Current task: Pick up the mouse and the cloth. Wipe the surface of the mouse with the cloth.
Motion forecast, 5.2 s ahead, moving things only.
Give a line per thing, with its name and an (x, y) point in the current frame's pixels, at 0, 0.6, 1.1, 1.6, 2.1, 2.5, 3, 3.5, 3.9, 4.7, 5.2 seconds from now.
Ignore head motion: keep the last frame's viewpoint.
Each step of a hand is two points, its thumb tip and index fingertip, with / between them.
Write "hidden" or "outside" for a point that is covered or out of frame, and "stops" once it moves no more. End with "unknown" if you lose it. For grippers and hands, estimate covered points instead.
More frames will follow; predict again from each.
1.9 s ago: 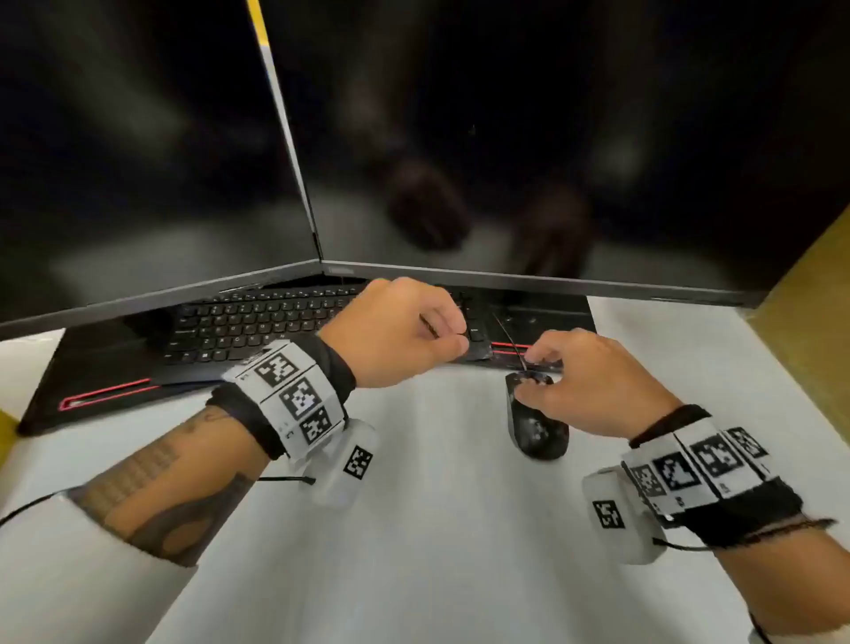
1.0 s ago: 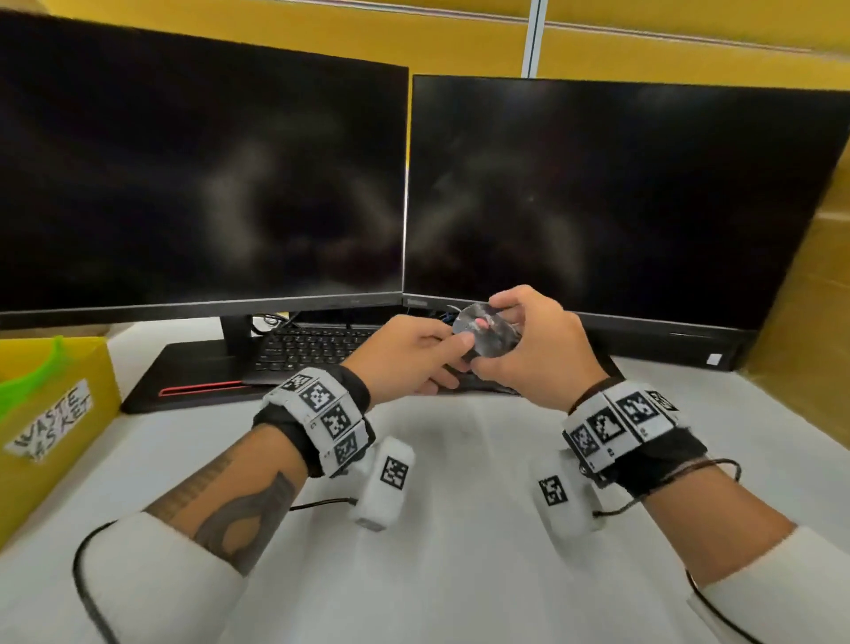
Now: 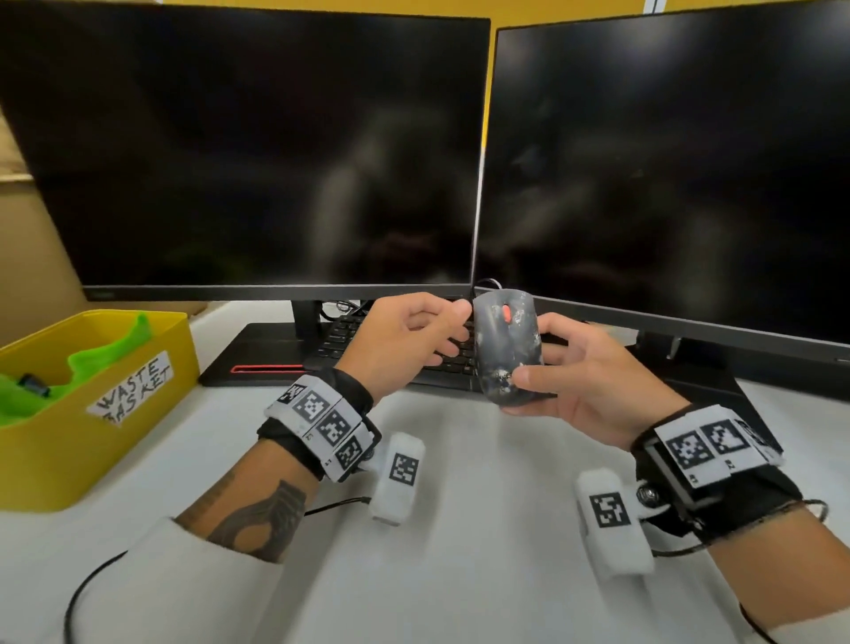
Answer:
black wired mouse with red scroll wheel: (507, 345) (387, 379) (382, 388) (462, 320) (582, 303) (589, 304) (537, 319) (512, 313) (498, 318) (521, 339) (531, 361)
green cloth: (82, 368) (92, 356) (85, 346) (263, 271) (536, 391) (545, 421) (556, 437) (556, 434) (583, 420) (573, 412) (578, 420)
left hand: (464, 304)/(466, 320) (135, 302)/(126, 307) (120, 288)/(96, 303) (331, 172)/(318, 215) (483, 210)/(462, 253) (468, 320)/(497, 285) (551, 326)/(555, 323) (517, 317)/(532, 320) (506, 329)/(519, 323) (530, 352)/(536, 344) (543, 380)/(548, 367)
right hand: (514, 381)/(507, 342) (393, 423)/(385, 376) (388, 427)/(381, 380) (464, 360)/(460, 317) (582, 340)/(573, 299) (601, 336)/(576, 302) (541, 353)/(552, 318) (553, 356)/(544, 355) (624, 310)/(613, 313) (562, 324)/(572, 314) (568, 313)/(569, 313)

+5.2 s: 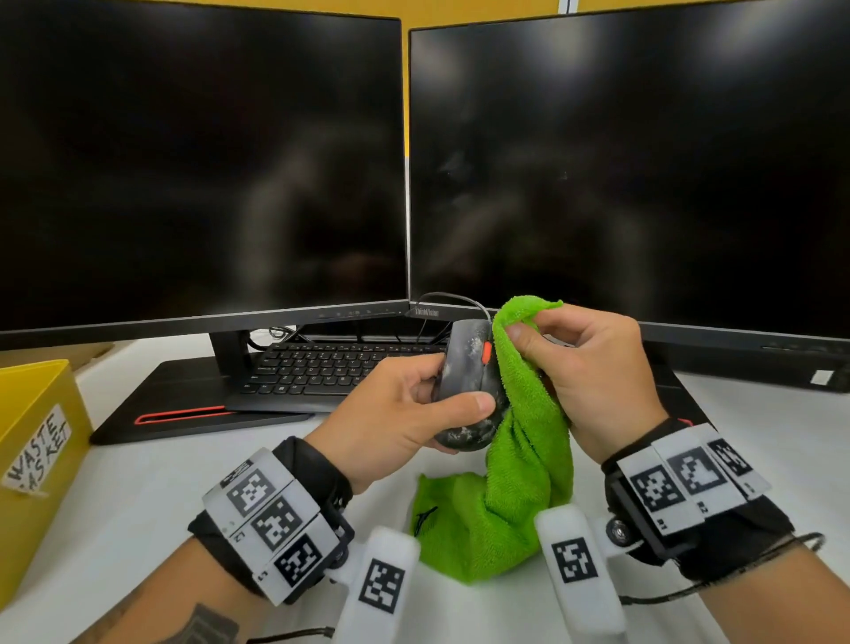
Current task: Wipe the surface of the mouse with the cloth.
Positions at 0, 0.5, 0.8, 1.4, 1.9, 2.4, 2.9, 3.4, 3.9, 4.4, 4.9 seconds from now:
black wired mouse with red scroll wheel: (470, 382) (473, 386) (473, 382) (484, 406) (494, 416) (503, 432) (516, 467) (468, 469) (458, 483) (475, 479) (469, 405)
green cloth: (522, 449) (525, 449) (526, 449) (528, 453) (537, 454) (539, 455) (536, 421) (544, 447) (549, 459) (552, 456) (528, 456)
left hand: (484, 403)/(489, 387) (485, 411)/(493, 390) (484, 405)/(495, 381) (495, 433)/(507, 409) (501, 444)/(512, 423) (506, 462)/(517, 443) (509, 500)/(527, 473) (461, 496)/(487, 480) (460, 515)/(493, 501) (463, 509)/(488, 494) (476, 420)/(484, 410)
right hand: (503, 326)/(504, 327) (510, 332)/(516, 338) (515, 337)/(505, 325) (506, 326)/(501, 341) (520, 340)/(506, 319) (529, 327)/(517, 309) (541, 327)/(534, 316) (562, 335)/(548, 316) (579, 349)/(570, 344) (549, 335)/(522, 339) (532, 324)/(493, 337)

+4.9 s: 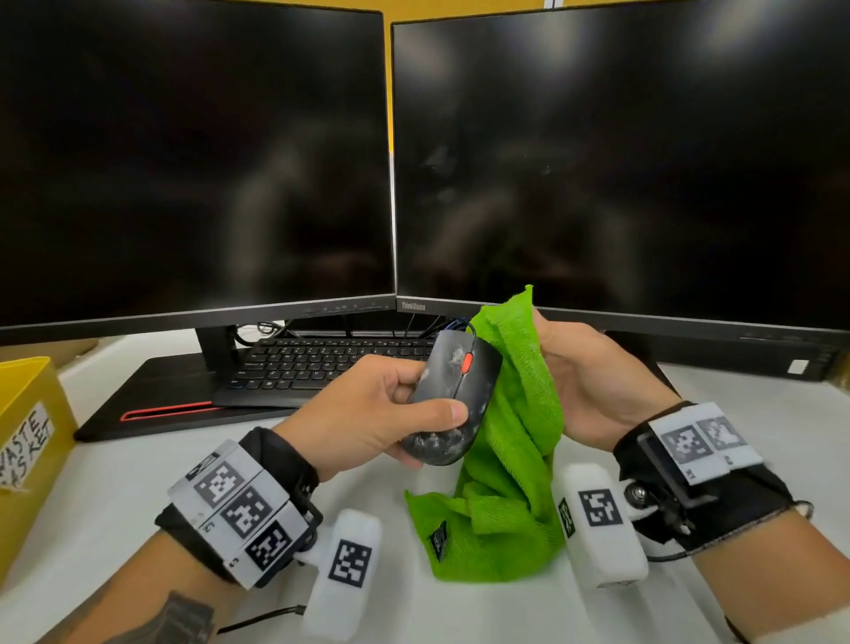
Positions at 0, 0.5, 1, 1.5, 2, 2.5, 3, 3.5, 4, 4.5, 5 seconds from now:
black wired mouse with red scroll wheel: (453, 396) (450, 391) (451, 391) (448, 375) (446, 379) (446, 383) (452, 371) (449, 364) stops
left hand: (459, 410)/(467, 401) (460, 405)/(469, 395) (464, 407)/(472, 395) (464, 391)/(474, 376) (466, 396)/(475, 377) (468, 397)/(477, 382) (460, 387)/(474, 372) (462, 391)/(468, 368) (452, 416)/(464, 374) stops
right hand: (513, 315)/(476, 329) (494, 346)/(481, 344) (495, 342)/(492, 348) (481, 356)/(475, 336) (477, 382)/(471, 349) (464, 387)/(469, 356) (503, 328)/(476, 331) (485, 361)/(471, 343) (477, 375)/(460, 356) (474, 370)/(464, 361) (472, 366)/(466, 356)

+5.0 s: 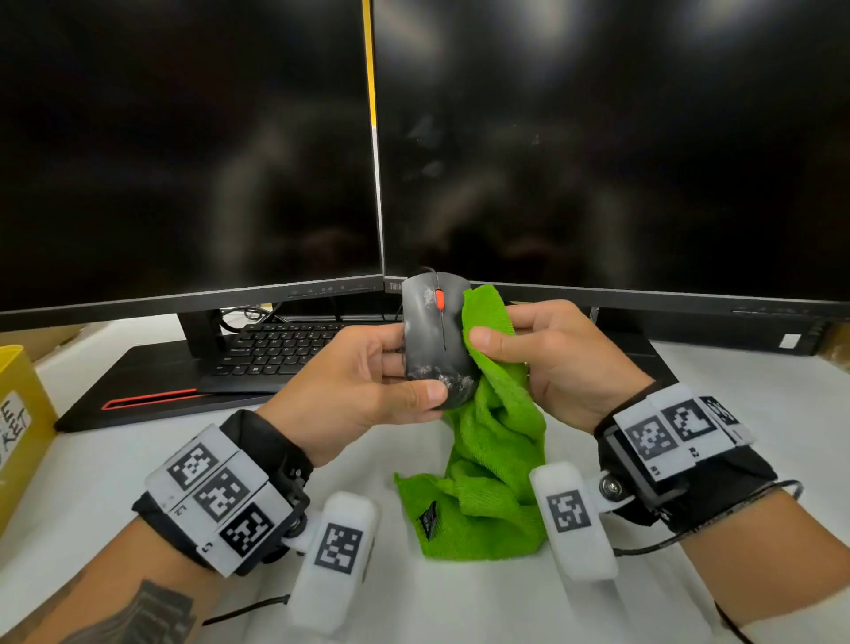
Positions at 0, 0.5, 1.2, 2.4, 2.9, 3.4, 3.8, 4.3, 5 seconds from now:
black wired mouse with red scroll wheel: (438, 340) (435, 337) (427, 335) (427, 328) (426, 326) (429, 327) stops
left hand: (442, 395)/(456, 353) (441, 392)/(455, 351) (437, 385)/(451, 347) (429, 337)/(459, 339) (427, 334)/(456, 341) (437, 339)/(463, 340) stops
right hand: (459, 344)/(454, 336) (461, 353)/(455, 338) (451, 384)/(460, 346) (463, 397)/(465, 349) (465, 395)/(467, 351) (462, 377)/(466, 351) (458, 410)/(465, 354) (454, 388)/(465, 352) (458, 376)/(466, 355)

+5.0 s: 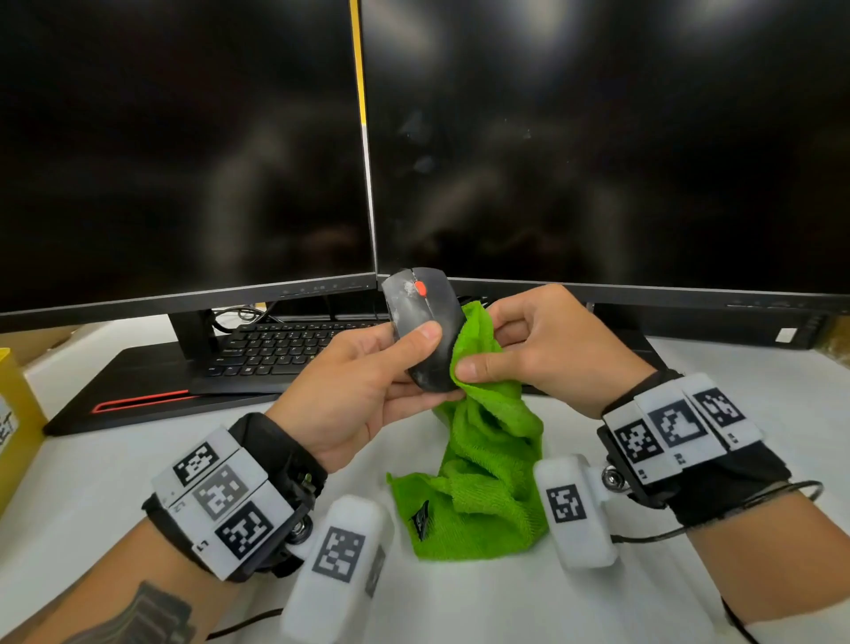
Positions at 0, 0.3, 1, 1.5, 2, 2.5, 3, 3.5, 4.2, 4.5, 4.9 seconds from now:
black wired mouse with red scroll wheel: (425, 328) (424, 329) (421, 315) (456, 332) (508, 316) (474, 337) (459, 345) (450, 363) (447, 356) stops
green cloth: (486, 438) (484, 441) (484, 433) (480, 444) (424, 431) (400, 420) (419, 431) (411, 436) (411, 436) (408, 437) (405, 433)
left hand: (433, 332)/(461, 339) (434, 335)/(458, 344) (431, 330)/(448, 324) (461, 439)/(472, 345) (421, 367)/(417, 381) (384, 310)/(410, 327) (380, 312)/(392, 325) (419, 324)/(421, 320) (403, 315)/(411, 311) (427, 330)/(423, 310) (432, 349)/(423, 309)
right hand: (451, 372)/(459, 352) (438, 398)/(457, 357) (494, 327)/(457, 291) (472, 313)/(452, 323) (522, 286)/(523, 295) (489, 305)/(460, 312) (466, 321)/(471, 336) (446, 341)/(456, 362) (446, 332)/(457, 352) (441, 334)/(455, 361) (446, 330)/(456, 353)

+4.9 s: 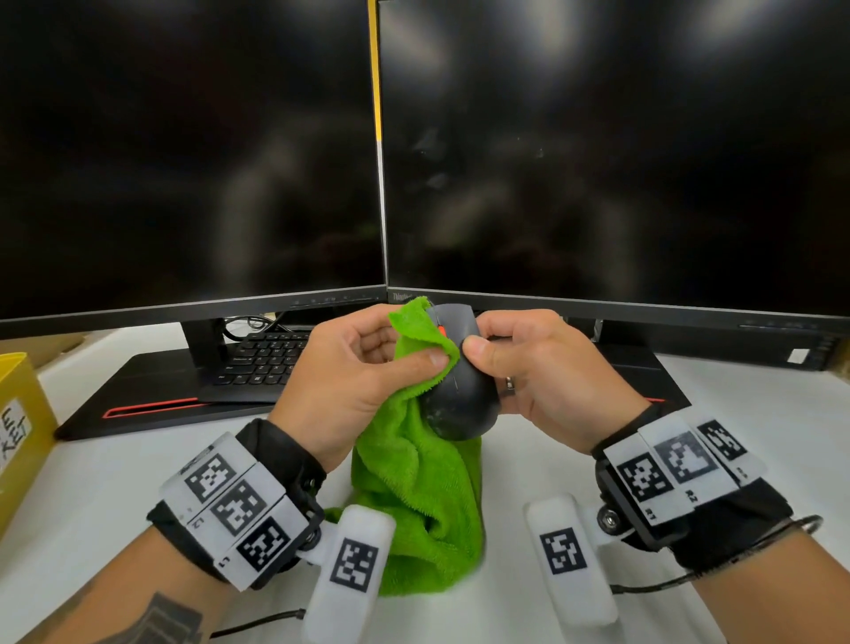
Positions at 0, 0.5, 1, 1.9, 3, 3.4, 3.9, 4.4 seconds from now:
black wired mouse with red scroll wheel: (460, 372) (461, 366) (445, 369) (460, 343) (463, 338) (472, 329) (441, 369) (442, 377)
green cloth: (414, 449) (413, 445) (412, 445) (421, 449) (416, 447) (416, 446) (393, 439) (394, 440)
left hand: (444, 364)/(435, 324) (442, 360)/(439, 316) (445, 376)/(431, 322) (434, 356)/(437, 331) (432, 346)/(436, 349) (442, 387)/(441, 351) (400, 313)/(421, 322) (400, 312)/(417, 315)
right hand: (457, 346)/(466, 368) (461, 337)/(457, 360) (449, 342)/(455, 365) (462, 322)/(471, 351) (478, 317)/(439, 316) (489, 305)/(436, 316) (455, 343)/(415, 351) (451, 351)/(422, 366)

